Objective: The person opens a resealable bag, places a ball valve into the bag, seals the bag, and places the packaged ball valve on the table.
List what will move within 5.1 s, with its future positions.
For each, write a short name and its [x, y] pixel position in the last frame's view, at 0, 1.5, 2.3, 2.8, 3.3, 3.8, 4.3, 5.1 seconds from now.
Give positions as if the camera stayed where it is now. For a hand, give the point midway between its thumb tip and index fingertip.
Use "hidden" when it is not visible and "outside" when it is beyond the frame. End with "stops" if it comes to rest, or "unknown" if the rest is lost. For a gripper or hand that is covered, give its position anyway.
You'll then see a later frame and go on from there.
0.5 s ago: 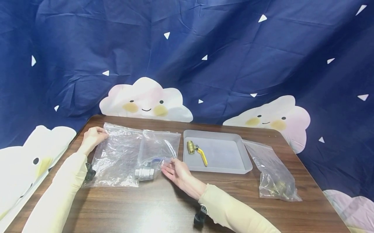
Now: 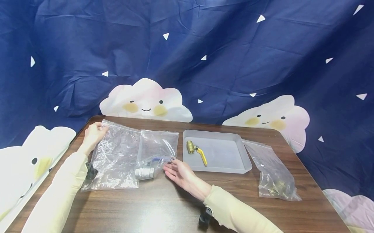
large clear resealable bag: [116, 157] [110, 150] [116, 141] [140, 147] [160, 155] [178, 166] [182, 181] [184, 188]
left hand: [110, 126] [106, 113] [104, 99] [127, 106] [148, 118] [166, 135] [175, 146] [179, 150]
right hand: [176, 161] [156, 181] [155, 166] [167, 172] [188, 179] [204, 185] [211, 180] [214, 167]

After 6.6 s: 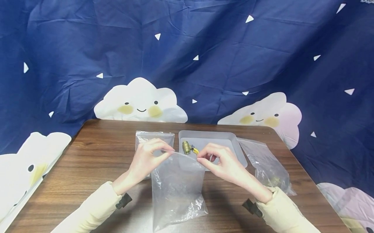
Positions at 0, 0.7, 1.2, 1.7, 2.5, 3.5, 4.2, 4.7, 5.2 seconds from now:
large clear resealable bag: [178, 189] [179, 192] [179, 193] [178, 194] [179, 194] [180, 194] [185, 193] [189, 191] [190, 192]
left hand: [178, 152] [187, 156] [191, 158] [193, 159] [194, 161] [191, 159] [189, 155] [188, 154] [188, 157]
right hand: [202, 160] [201, 159] [198, 158] [198, 159] [200, 156] [196, 156] [195, 156] [200, 152] [196, 154]

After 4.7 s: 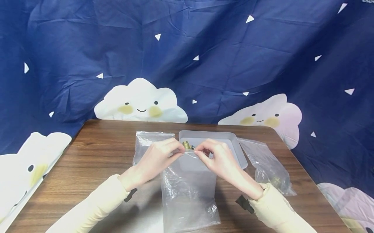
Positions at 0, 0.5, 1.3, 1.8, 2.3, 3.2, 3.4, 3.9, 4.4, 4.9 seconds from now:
large clear resealable bag: [189, 191] [190, 193] [190, 192] [189, 183] [192, 187] [195, 184] [195, 184] [194, 178] [194, 178] [194, 184]
left hand: [188, 154] [188, 157] [186, 155] [182, 147] [182, 153] [186, 154] [186, 155] [184, 152] [183, 155] [182, 161]
right hand: [200, 153] [196, 154] [197, 155] [199, 149] [200, 151] [199, 153] [200, 151] [201, 158] [207, 157] [209, 166]

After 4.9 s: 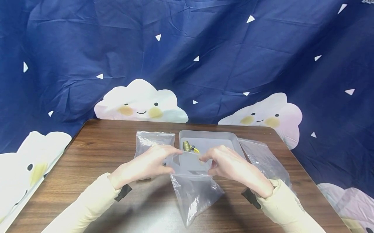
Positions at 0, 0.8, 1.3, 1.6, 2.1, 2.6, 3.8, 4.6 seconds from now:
large clear resealable bag: [194, 184] [193, 188] [193, 191] [193, 190] [186, 184] stops
brass ball valve with yellow handle: [192, 149] [192, 149] [192, 149] [191, 148] [192, 147] [190, 147] [198, 130] [190, 128]
left hand: [182, 161] [178, 163] [180, 165] [179, 164] [176, 159] stops
right hand: [209, 166] [202, 151] [203, 144] [200, 147] [200, 150] [199, 150] [205, 132] [199, 135]

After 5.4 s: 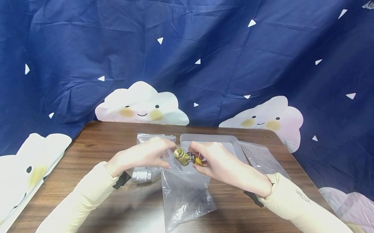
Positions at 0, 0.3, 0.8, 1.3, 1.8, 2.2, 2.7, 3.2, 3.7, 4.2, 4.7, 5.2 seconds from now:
large clear resealable bag: [186, 188] [187, 188] [189, 186] [189, 186] [188, 186] [188, 183] [186, 185] [186, 183] [187, 183] [185, 181] [186, 176] [188, 168]
brass ball valve with yellow handle: [188, 158] [189, 160] [187, 165] [185, 165] [184, 165] [184, 167] [187, 179] [192, 187] [193, 186] [192, 187] [192, 196] [195, 186]
left hand: [178, 159] [180, 158] [182, 157] [181, 159] [180, 158] [181, 157] [181, 157] [184, 159] [183, 159] [180, 154] [175, 146] [171, 143]
right hand: [199, 160] [200, 161] [199, 163] [198, 162] [198, 164] [199, 165] [199, 174] [195, 165] [215, 176] [222, 165] [224, 153] [225, 146]

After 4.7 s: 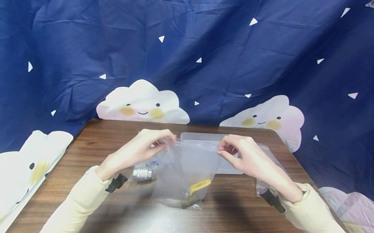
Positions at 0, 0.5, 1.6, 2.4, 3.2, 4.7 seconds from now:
large clear resealable bag: [186, 174] [188, 166] [188, 166] [187, 168] stops
brass ball valve with yellow handle: [192, 194] [195, 184] stops
left hand: [176, 144] [171, 141] [176, 141] [183, 145] [189, 149] [187, 149]
right hand: [224, 152] [225, 145] [223, 145] [214, 147] [207, 150] [209, 153]

